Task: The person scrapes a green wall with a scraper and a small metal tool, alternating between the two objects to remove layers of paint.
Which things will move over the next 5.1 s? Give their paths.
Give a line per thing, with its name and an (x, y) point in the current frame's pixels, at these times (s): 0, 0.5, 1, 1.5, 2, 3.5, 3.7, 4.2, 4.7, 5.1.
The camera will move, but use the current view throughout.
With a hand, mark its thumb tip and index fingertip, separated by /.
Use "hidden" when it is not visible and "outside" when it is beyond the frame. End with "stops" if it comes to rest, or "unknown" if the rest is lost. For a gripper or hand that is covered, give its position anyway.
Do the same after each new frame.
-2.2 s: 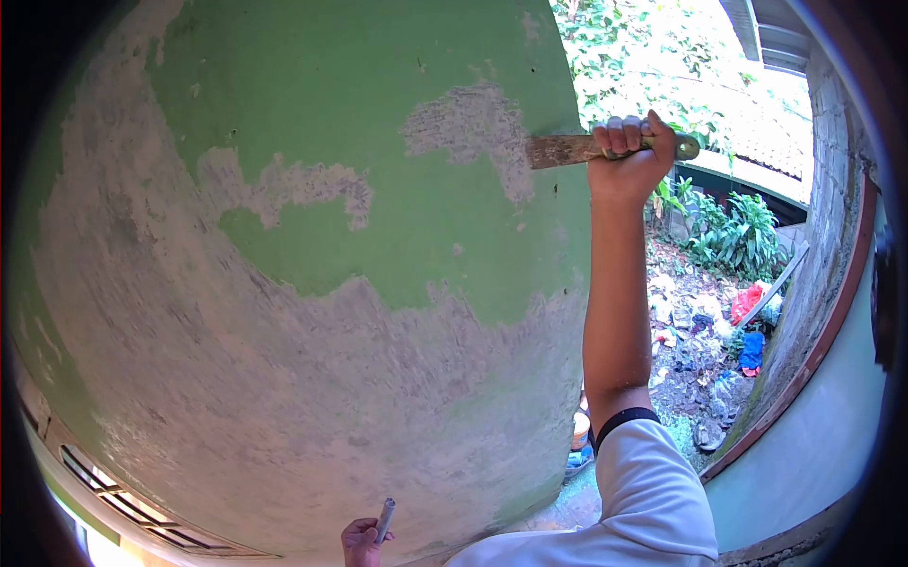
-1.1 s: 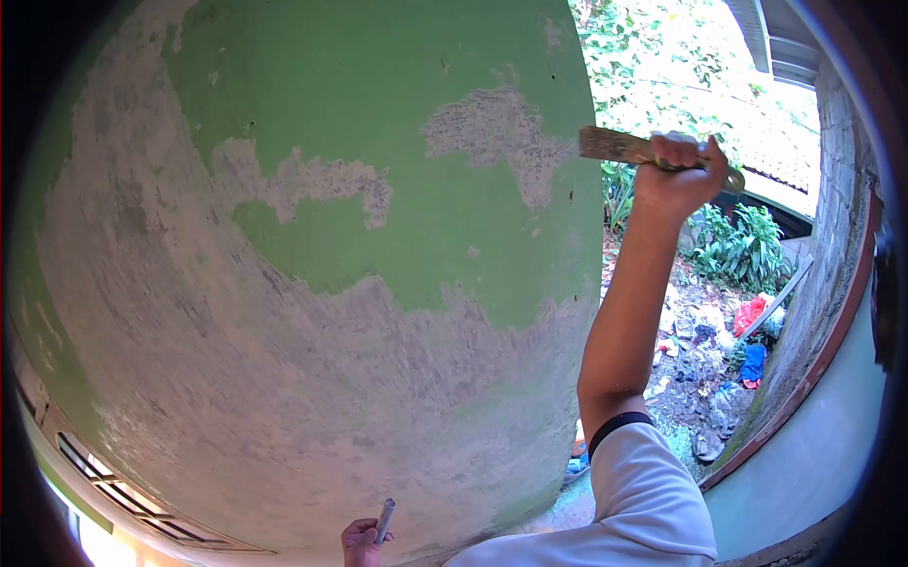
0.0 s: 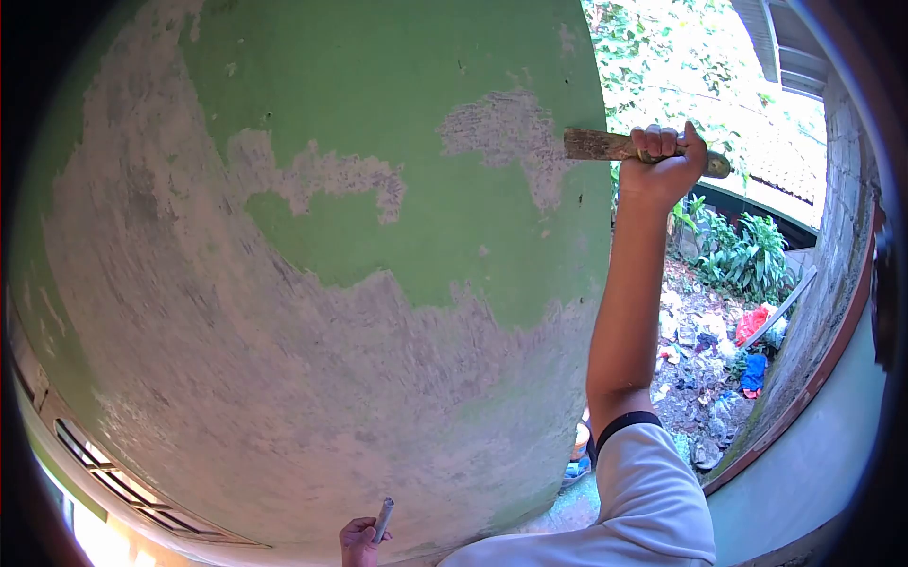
green-handled paint scraper: (647, 147) (671, 153) (644, 149) (657, 150) (665, 145) (649, 156) (669, 162) (663, 147) (625, 142) (658, 145)
right hand: (697, 130)/(691, 153) (714, 142)/(700, 161) (699, 132)/(689, 153) (699, 130)/(688, 152) (716, 133)/(703, 155) (700, 139)/(688, 160) (703, 148)/(690, 161) (717, 138)/(700, 159) (687, 128)/(677, 148) (711, 135)/(697, 156)

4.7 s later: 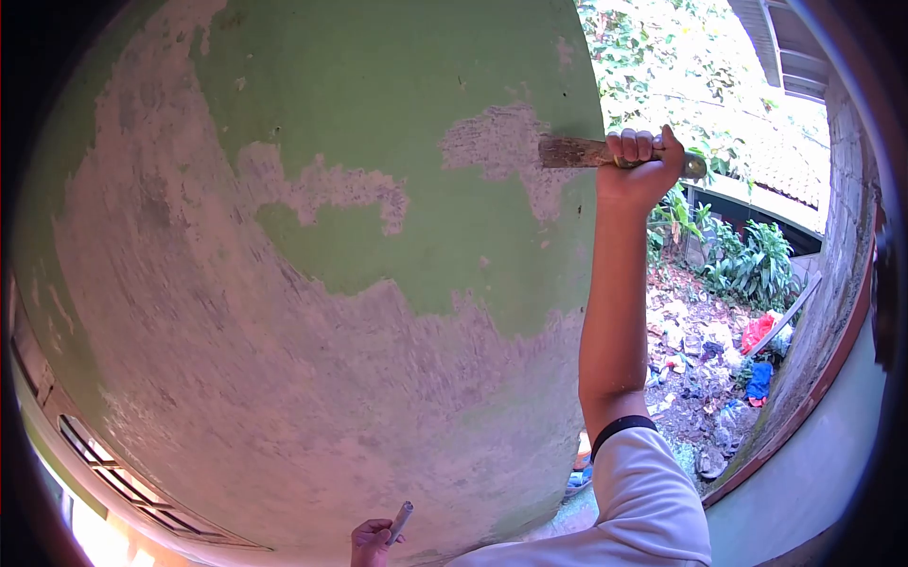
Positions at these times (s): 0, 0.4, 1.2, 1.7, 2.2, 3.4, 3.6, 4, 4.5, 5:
green-handled paint scraper: (621, 153) (653, 155) (668, 160) (674, 158) (630, 140) (640, 137) (633, 135) (651, 137) (627, 132) (658, 137)
right hand: (682, 138)/(672, 158) (706, 144)/(692, 165) (715, 150)/(701, 169) (715, 146)/(702, 164) (685, 122)/(671, 143) (691, 120)/(679, 142) (690, 118)/(678, 139) (704, 121)/(687, 146) (683, 113)/(674, 137) (705, 122)/(686, 144)

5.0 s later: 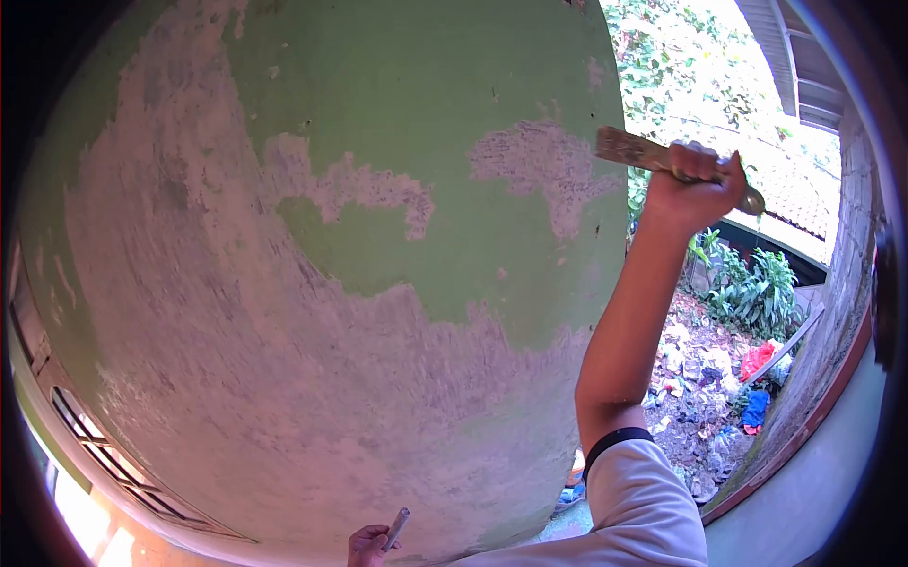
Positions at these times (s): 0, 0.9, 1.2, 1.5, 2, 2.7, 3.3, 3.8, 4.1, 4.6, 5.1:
green-handled paint scraper: (681, 164) (688, 158) (669, 149) (681, 156) (650, 139) (675, 141) (669, 139) (647, 123) (630, 125) (589, 118) (631, 119)
right hand: (726, 153)/(707, 174) (737, 154)/(720, 175) (714, 139)/(697, 155) (733, 154)/(713, 171) (706, 124)/(688, 141) (721, 130)/(702, 145) (713, 127)/(693, 138) (710, 112)/(690, 135) (684, 111)/(665, 125) (659, 91)/(642, 115) (693, 101)/(672, 124)

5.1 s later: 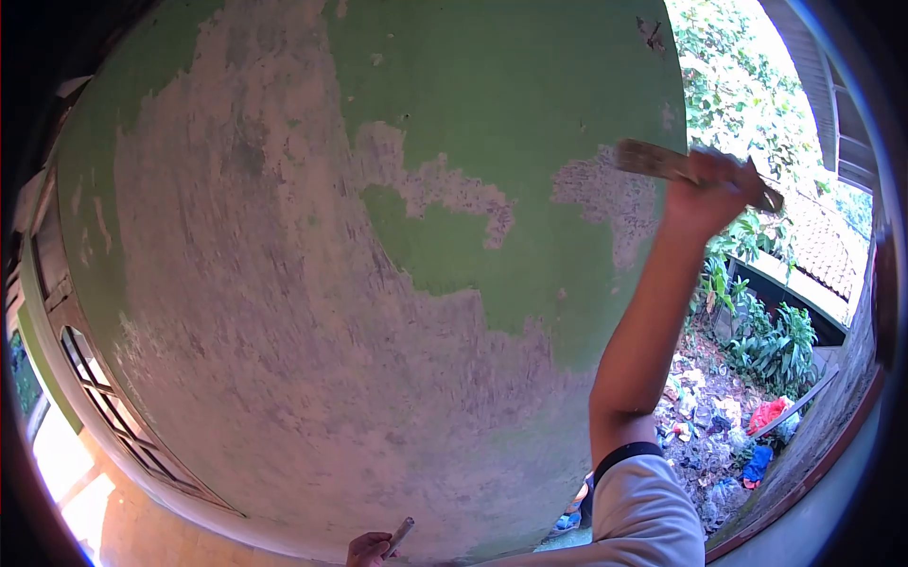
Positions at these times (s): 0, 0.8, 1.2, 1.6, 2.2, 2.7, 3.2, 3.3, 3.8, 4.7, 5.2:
green-handled paint scraper: (699, 170) (712, 181) (663, 163) (702, 177) (714, 197) (684, 189) (681, 187) (675, 181) (657, 173) (664, 174) (663, 183)
right hand: (753, 162)/(733, 181) (750, 167)/(733, 186) (722, 150)/(711, 175) (745, 163)/(733, 183) (757, 186)/(740, 206) (724, 171)/(716, 192) (723, 172)/(715, 192) (719, 165)/(710, 186) (708, 152)/(697, 177) (705, 150)/(698, 169) (706, 162)/(697, 184)

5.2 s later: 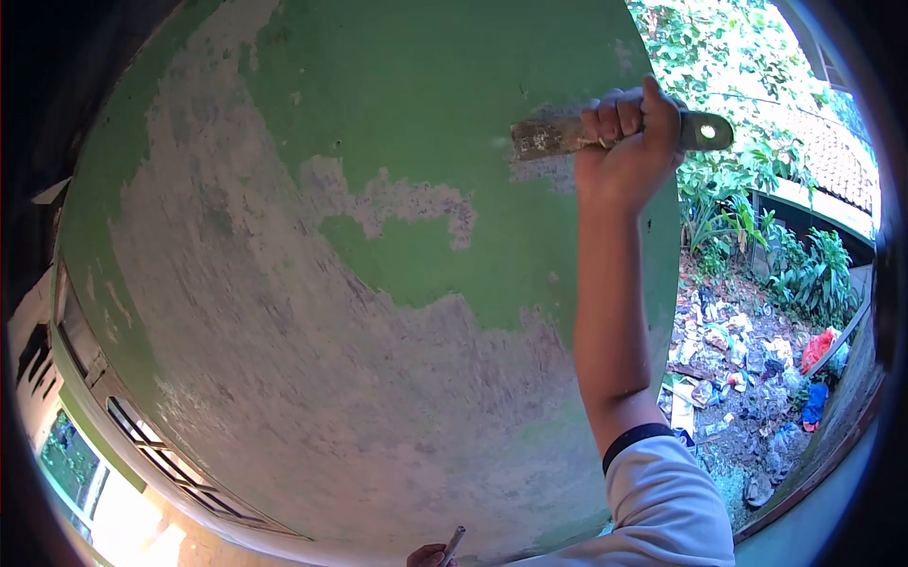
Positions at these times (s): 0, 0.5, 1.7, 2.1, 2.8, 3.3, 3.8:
green-handled paint scraper: (619, 129) (655, 139) (541, 377) (573, 484) (585, 535) (527, 532) (485, 527)
small cylindrical metal tool: (453, 546) (454, 548) (462, 549) (460, 547) (481, 534) (475, 551) (487, 549)
left hand: (440, 551)/(445, 546) (444, 552)/(448, 549) (456, 554)/(456, 548) (450, 552)/(454, 544) (474, 541)/(479, 529) (467, 531)/(476, 533) (485, 526)/(487, 517)
right hand: (662, 88)/(661, 119) (661, 86)/(662, 116) (505, 397)/(509, 396) (560, 553)/(573, 551) (574, 542)/(587, 537) (524, 543)/(527, 528) (490, 537)/(484, 518)

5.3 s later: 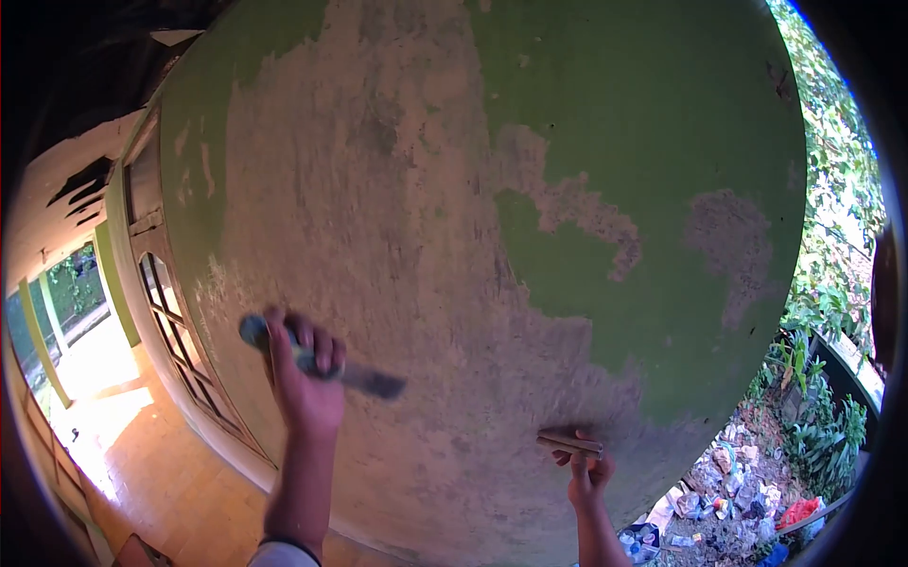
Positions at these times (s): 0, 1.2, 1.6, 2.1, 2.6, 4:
green-handled paint scraper: (321, 360) (387, 111) (361, 125) (326, 131) (383, 134) (321, 115)
left hand: (272, 327)/(287, 318) (299, 79)/(317, 98) (283, 95)/(308, 120) (259, 114)/(288, 135) (306, 103)/(326, 130) (248, 88)/(273, 111)

